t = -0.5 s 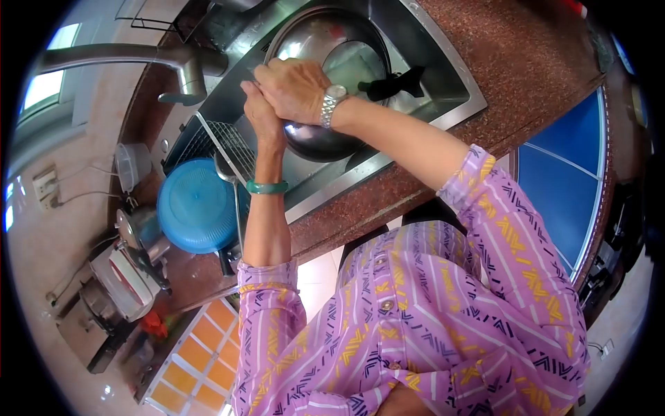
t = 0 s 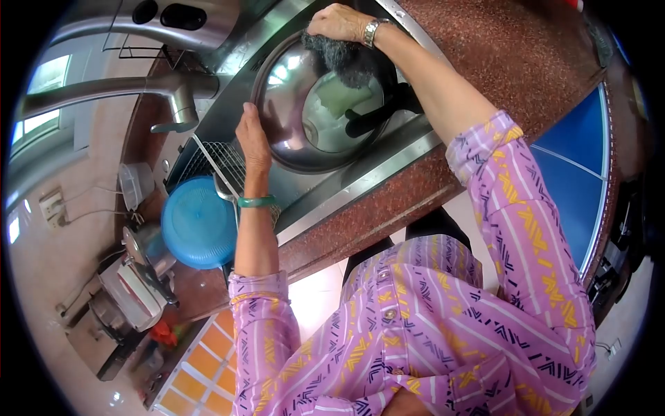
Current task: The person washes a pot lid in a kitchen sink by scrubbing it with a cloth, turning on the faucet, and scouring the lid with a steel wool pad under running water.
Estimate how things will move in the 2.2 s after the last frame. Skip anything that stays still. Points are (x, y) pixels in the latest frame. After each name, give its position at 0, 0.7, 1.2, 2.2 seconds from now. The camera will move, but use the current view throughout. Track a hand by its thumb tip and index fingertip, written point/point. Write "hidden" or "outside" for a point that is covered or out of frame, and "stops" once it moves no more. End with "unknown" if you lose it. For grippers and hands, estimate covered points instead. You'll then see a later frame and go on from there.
steel wool pad: (342, 57) (332, 63) (344, 69) (317, 96)
left hand: (245, 104)/(267, 111) (246, 46)/(279, 62) (257, 41)/(274, 63) (258, 47)/(275, 67)
right hand: (307, 31)/(312, 32) (315, 34)/(327, 19) (330, 41)/(341, 35) (290, 57)/(299, 52)

